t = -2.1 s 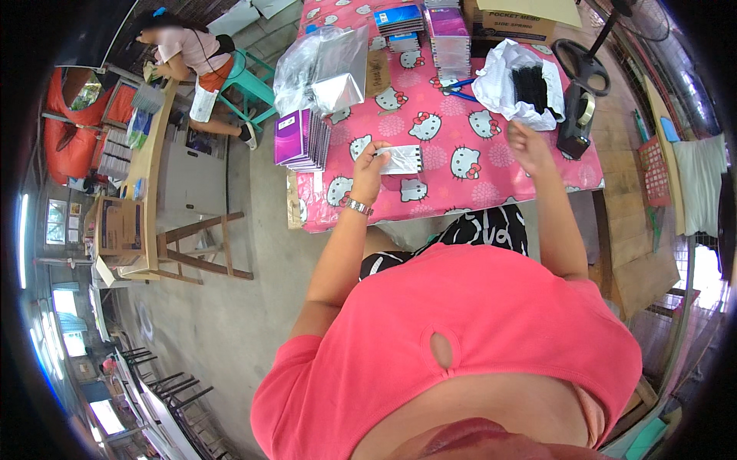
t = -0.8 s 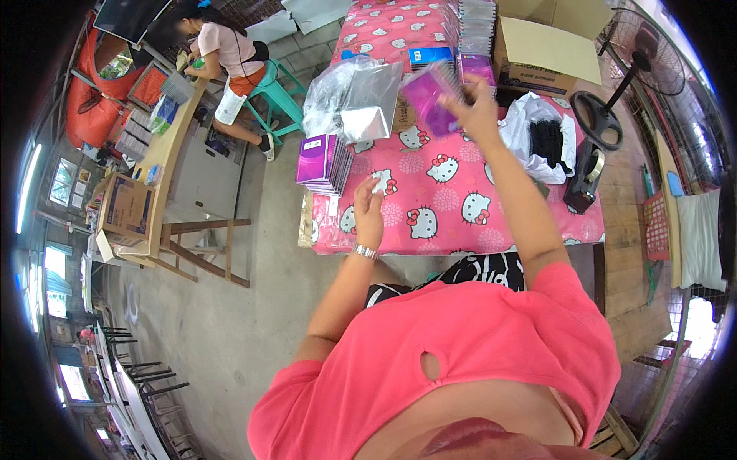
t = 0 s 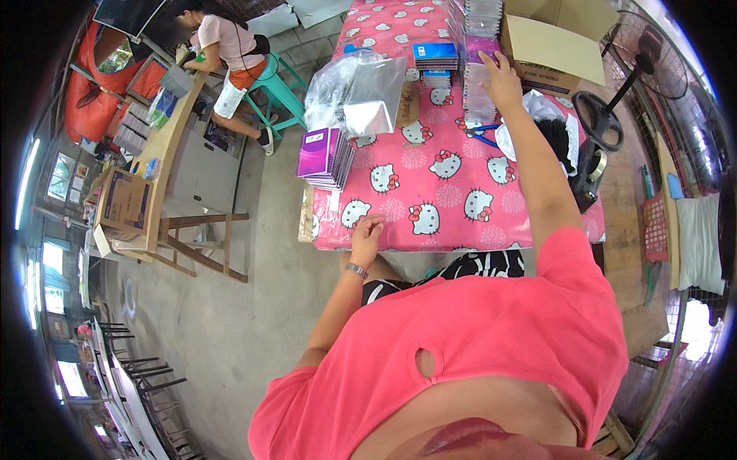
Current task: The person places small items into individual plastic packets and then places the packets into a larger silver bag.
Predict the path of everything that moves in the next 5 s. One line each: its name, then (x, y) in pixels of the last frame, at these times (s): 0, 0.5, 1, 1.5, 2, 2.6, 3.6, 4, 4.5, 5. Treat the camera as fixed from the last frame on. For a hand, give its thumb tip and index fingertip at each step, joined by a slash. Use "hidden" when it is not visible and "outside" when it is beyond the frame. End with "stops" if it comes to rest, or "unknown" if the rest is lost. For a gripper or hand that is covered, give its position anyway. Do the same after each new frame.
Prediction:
plastic-wrapped pack of purple notebooks: (481, 52) (477, 51) (475, 51) (474, 52) (476, 52) (451, 147) (440, 197) (445, 197) (447, 199) (452, 203)
left hand: (380, 225)/(383, 220) (379, 226)/(381, 222) (377, 226)/(379, 222) (377, 227)/(379, 223) (378, 228)/(380, 223) (436, 186)/(410, 145) (442, 217)/(444, 198) (445, 217)/(438, 192) (448, 220)/(453, 195) (449, 231)/(457, 204)
right hand: (483, 82)/(482, 53) (485, 72)/(480, 51) (489, 84)/(483, 57) (480, 81)/(489, 53) (484, 82)/(489, 52) (473, 157)/(465, 144) (591, 193)/(588, 192) (507, 178)/(507, 188) (463, 205)/(466, 215) (481, 187)/(467, 201)

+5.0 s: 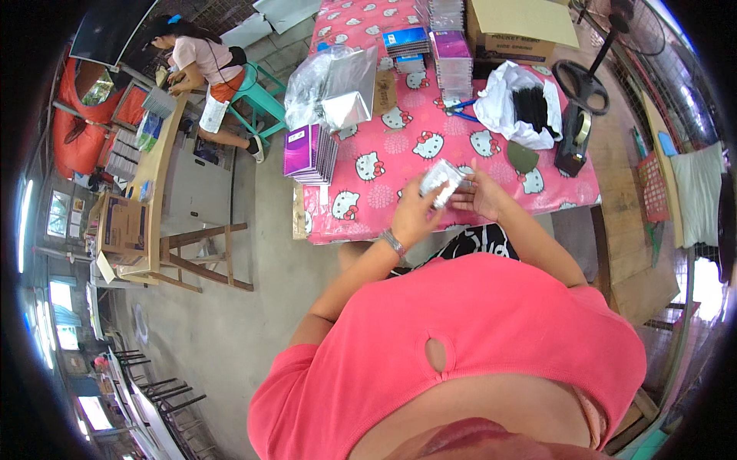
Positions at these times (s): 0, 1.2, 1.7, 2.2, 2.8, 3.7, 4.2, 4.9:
plastic-wrapped pack of purple notebooks: (442, 183) (451, 36) stops
stack of clear plastic sheets: (349, 89) (347, 88) (364, 103) (414, 180) (412, 183) (410, 178) (409, 177) (414, 183)
left hand: (441, 210)/(445, 182) (391, 230)/(390, 220) (360, 222)/(371, 216) (387, 213)/(382, 201) (389, 217)/(380, 209) (405, 201)/(400, 197) (402, 207)/(400, 202) (419, 201)/(416, 200)
right hand: (468, 163)/(457, 179) (365, 108)/(364, 105) (366, 137)/(367, 136) (415, 234)/(422, 217) (422, 196)/(417, 201) (420, 207)/(421, 204) (419, 207)/(422, 204) (431, 191)/(430, 196)

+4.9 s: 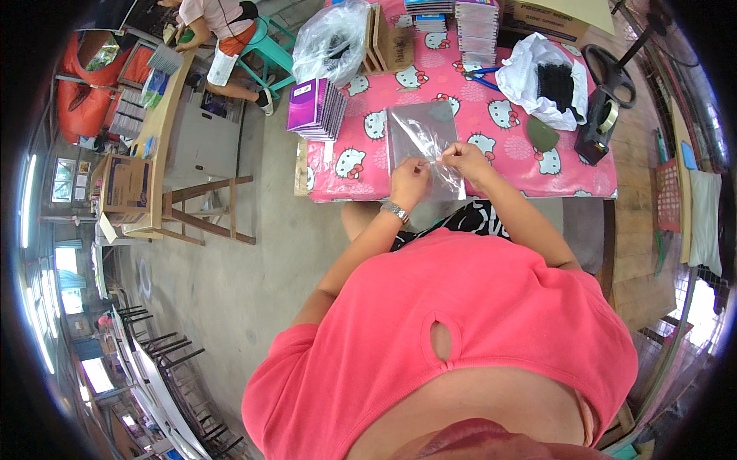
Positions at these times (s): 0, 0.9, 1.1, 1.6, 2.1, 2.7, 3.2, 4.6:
stack of clear plastic sheets: (423, 147) (436, 153) (435, 147) (437, 151) (446, 152) (479, 129) (603, 63) (527, 42)
single clear plastic sheet: (431, 140) (489, 142) (490, 150) (504, 149) (477, 151) (426, 158) (408, 159) (391, 165)
left hand: (427, 166)/(424, 164) (409, 173)/(400, 158) (466, 160)/(475, 146) (461, 162)/(472, 151) (401, 114)/(402, 106) (457, 100)/(455, 95) (457, 152)/(444, 122) (441, 161)/(427, 132)
right hand: (440, 156)/(439, 162) (516, 166)/(515, 168) (520, 162)/(518, 163) (526, 168)/(525, 170) (525, 146)/(525, 147) (514, 105)/(524, 91) (608, 91)/(613, 93) (563, 34)/(564, 28)

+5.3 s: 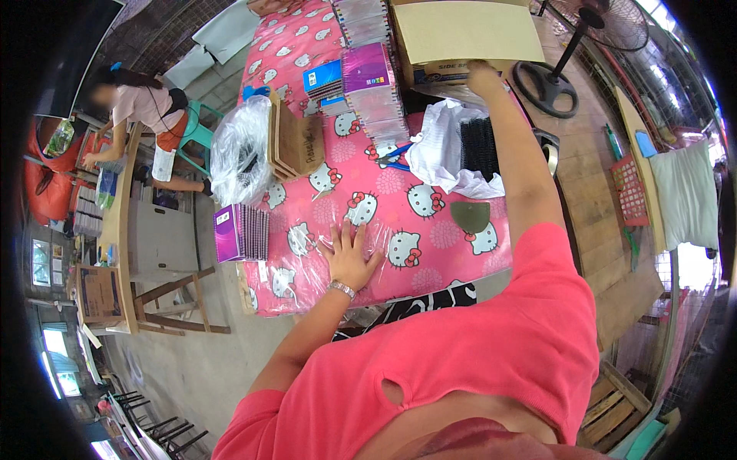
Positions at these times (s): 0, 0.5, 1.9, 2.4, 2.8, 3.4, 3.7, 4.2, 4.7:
stack of clear plastic sheets: (451, 86) (469, 98) (444, 99) (441, 92) (462, 100) (462, 100) hidden hidden hidden
single clear plastic sheet: (327, 259) (330, 261) hidden (329, 262) (337, 253) (347, 241) (353, 237) (360, 237) (366, 235)
right hand: (465, 78)/(467, 74) (440, 91)/(446, 87) (435, 78)/(434, 68) (446, 83)/(439, 76) (428, 105)/(430, 96) (389, 215)/(386, 193) (385, 201)/(374, 163) (388, 216)/(380, 197) (410, 161)/(407, 151)

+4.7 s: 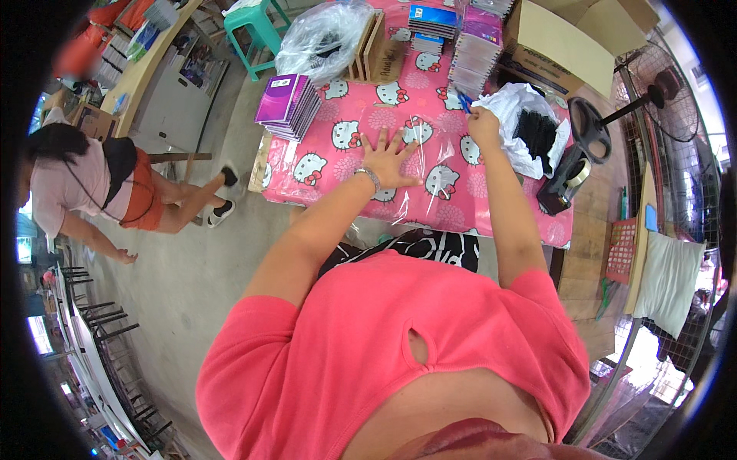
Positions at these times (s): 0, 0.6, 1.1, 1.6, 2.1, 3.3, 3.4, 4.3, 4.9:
single clear plastic sheet: (405, 159) (396, 158) (393, 156) (392, 161) (394, 162) (404, 157) (405, 157) (382, 158) (382, 158)
blue-handled pliers: (464, 101) (434, 133) (446, 131) stops
left hand: (418, 183)/(415, 142) (422, 186)/(418, 142) (385, 184)/(371, 156) (362, 202)/(355, 181) (398, 229)/(398, 190) (368, 165)/(363, 149) (376, 186)/(372, 169) (337, 172)/(330, 160) (338, 176)/(330, 162)
right hand: (468, 117)/(468, 108) (443, 151)/(444, 142) (451, 150)/(459, 139) (450, 150)/(459, 137) (450, 150)/(459, 137) (464, 131)/(467, 130) (473, 111)/(474, 112) (421, 61)/(440, 58) (444, 17)/(438, 30)

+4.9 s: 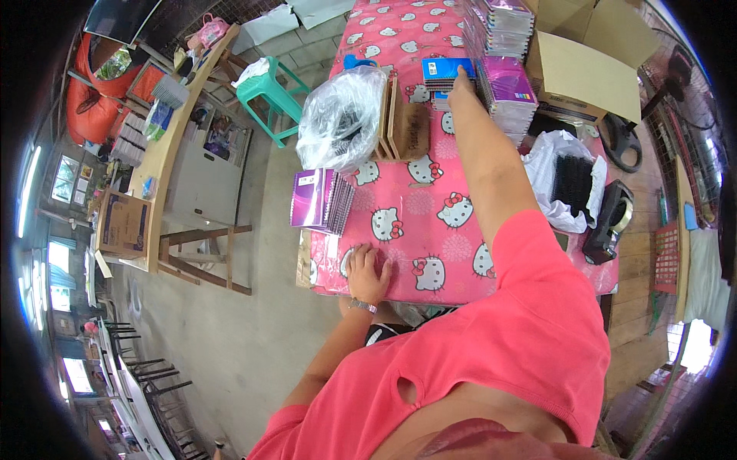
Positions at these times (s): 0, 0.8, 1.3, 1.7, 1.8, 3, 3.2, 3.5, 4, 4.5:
single clear plastic sheet: (420, 236) (420, 236) (420, 236) (420, 236) (420, 236) (420, 236) (420, 236) (420, 236) (420, 236) (447, 247)
stack of blue spiral notebooks: (447, 72) (435, 81) (437, 268) (449, 263) (445, 265) (453, 252) (450, 249) (453, 250) (449, 247) (454, 255)
left hand: (385, 262)/(375, 250) (389, 260)/(376, 247) (430, 277)/(411, 234) (446, 279)/(425, 243) (444, 281)/(424, 245) (437, 241)/(425, 217) (434, 240)/(423, 224) (436, 238)/(421, 224) (428, 240)/(421, 235) (421, 297)/(426, 290)
right hand: (459, 64)/(456, 78) (435, 72)/(446, 74) (454, 269)/(450, 233) (450, 281)/(457, 244) (447, 283)/(454, 246) (466, 238)/(471, 250) (468, 234)/(476, 245) (486, 241)/(486, 242) (476, 250)/(480, 242) (462, 320)/(462, 309)

